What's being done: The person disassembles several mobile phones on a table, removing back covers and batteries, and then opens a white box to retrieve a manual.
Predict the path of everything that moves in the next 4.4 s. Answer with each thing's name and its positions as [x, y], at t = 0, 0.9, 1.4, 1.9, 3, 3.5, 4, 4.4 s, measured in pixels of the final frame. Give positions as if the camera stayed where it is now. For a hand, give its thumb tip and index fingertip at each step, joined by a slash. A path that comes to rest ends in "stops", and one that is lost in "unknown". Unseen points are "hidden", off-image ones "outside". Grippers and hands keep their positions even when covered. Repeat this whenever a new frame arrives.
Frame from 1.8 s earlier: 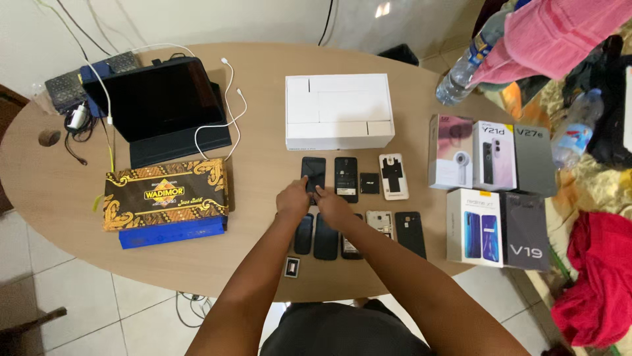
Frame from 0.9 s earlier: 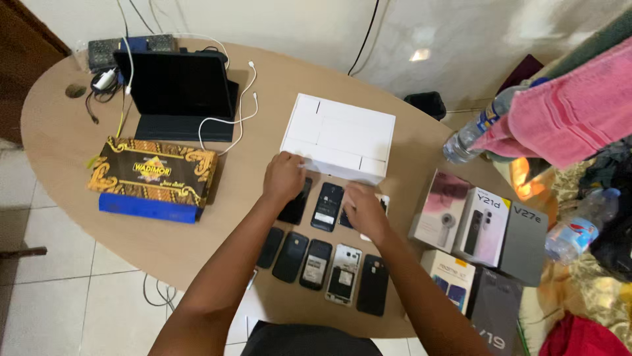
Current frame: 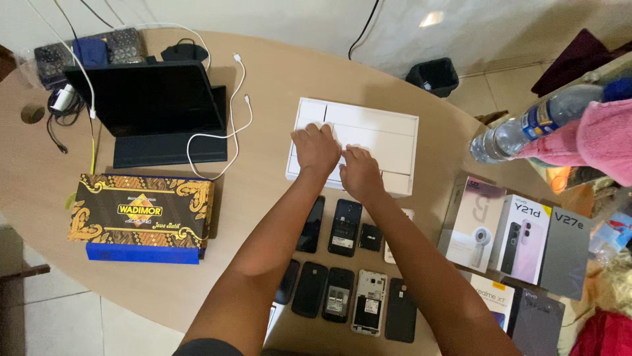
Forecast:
left hand: [334, 141]/[321, 131] [313, 154]/[308, 128] [293, 157]/[283, 138] [298, 161]/[299, 144] [302, 163]/[294, 148] [310, 162]/[302, 143] [319, 167]/[315, 145] [320, 168]/[314, 144]
right hand: [343, 168]/[343, 153] [341, 172]/[332, 155] [332, 174]/[332, 154] [339, 160]/[335, 145] [471, 144]/[491, 137] [494, 150]/[521, 142] [471, 144]/[497, 126] [458, 146]/[481, 123]

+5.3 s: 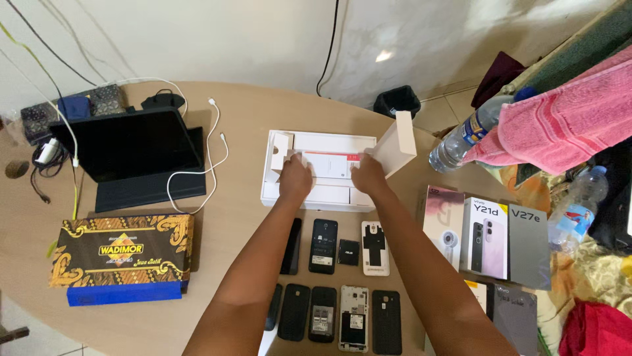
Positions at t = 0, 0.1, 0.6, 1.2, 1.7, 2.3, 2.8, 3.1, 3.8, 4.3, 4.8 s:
white folded paper manual: [331, 165] [330, 165] [329, 167] [330, 169] [320, 182] [330, 313] outside outside outside outside outside
left hand: [309, 166]/[297, 158] [309, 164]/[297, 158] [314, 170]/[299, 156] [305, 163]/[304, 162] [307, 213]/[302, 204] outside outside outside outside outside outside
right hand: [352, 166]/[361, 153] [350, 169]/[359, 156] [342, 179]/[347, 162] [342, 181]/[350, 160] [341, 199]/[335, 185] [357, 294]/[351, 273] outside outside outside outside/[446, 349] outside/[458, 339]

